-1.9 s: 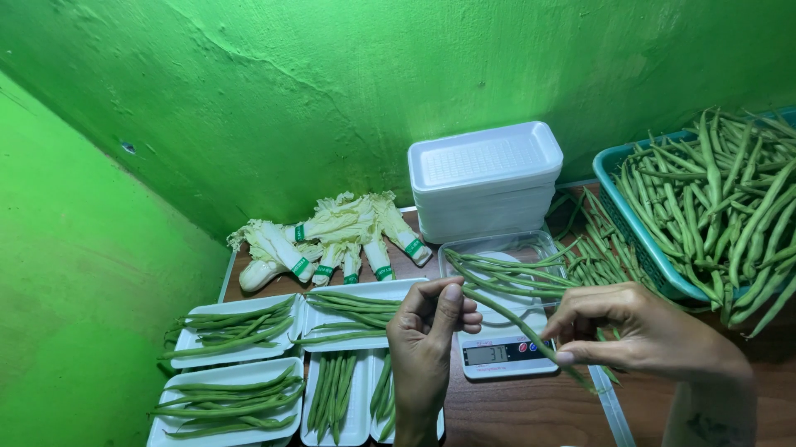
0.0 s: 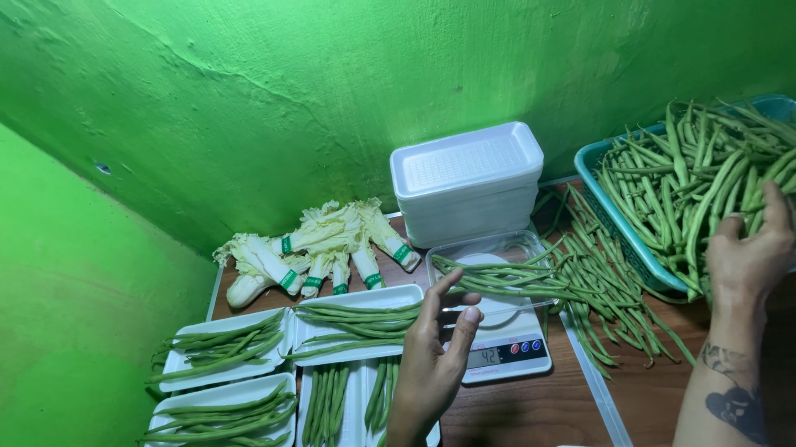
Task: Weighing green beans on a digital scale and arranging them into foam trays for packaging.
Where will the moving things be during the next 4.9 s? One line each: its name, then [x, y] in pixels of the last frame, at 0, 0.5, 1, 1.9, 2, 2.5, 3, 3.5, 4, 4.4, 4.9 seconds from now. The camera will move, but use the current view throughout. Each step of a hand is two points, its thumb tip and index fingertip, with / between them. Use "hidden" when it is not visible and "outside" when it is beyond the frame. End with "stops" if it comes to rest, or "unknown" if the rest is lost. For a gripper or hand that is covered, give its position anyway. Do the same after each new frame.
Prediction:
green bean: hidden hidden [685, 157] [556, 281] [553, 280] [503, 266] hidden hidden hidden hidden hidden
green bean: hidden hidden hidden [662, 167] [662, 167] [662, 167] [662, 167] [679, 163] [722, 161] [637, 171] [454, 305]
left hand: [475, 308]/[461, 269] [478, 309]/[470, 272] [474, 305]/[470, 273] [502, 330]/[512, 334] [496, 331]/[502, 332] [446, 299]/[443, 265] [452, 300]/[455, 275] [456, 301]/[458, 276] [463, 303]/[464, 277] [460, 298]/[464, 276] [434, 289]/[437, 263]
right hand: [736, 218]/[773, 180] [715, 166]/[736, 143] [764, 185]/[755, 165] [602, 233]/[614, 237] [616, 228]/[618, 225] [554, 284]/[545, 276] [613, 214]/[624, 188] [662, 206]/[680, 180] [744, 183]/[743, 166] [735, 199]/[722, 187] [523, 346]/[522, 336]

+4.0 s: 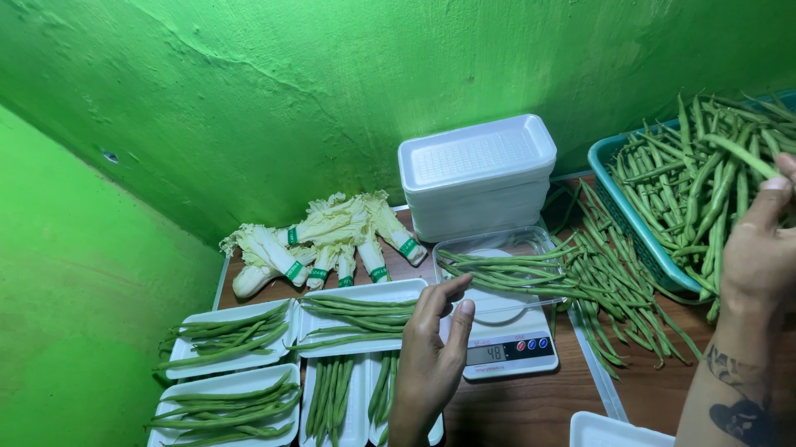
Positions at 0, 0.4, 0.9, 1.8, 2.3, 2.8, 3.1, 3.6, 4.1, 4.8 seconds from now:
green bean: [750, 159] [658, 168] [461, 305] [551, 268] [499, 266] hidden hidden hidden hidden hidden
left hand: [469, 300]/[471, 273] [467, 296]/[471, 273] [440, 286]/[444, 258] [495, 334]/[506, 324] [425, 286]/[407, 250] [430, 291]/[433, 265] [434, 292]/[437, 268] [436, 292]/[439, 268] [439, 291]/[444, 267] [438, 252]/[453, 245]
right hand: [770, 182]/[770, 164] [760, 199]/[747, 186] [530, 345]/[529, 335] [622, 214]/[618, 212] [553, 279]/[545, 266] [627, 213]/[622, 206] [620, 215]/[615, 211] [611, 218]/[606, 214] [514, 194]/[500, 171] [483, 158]/[480, 152]

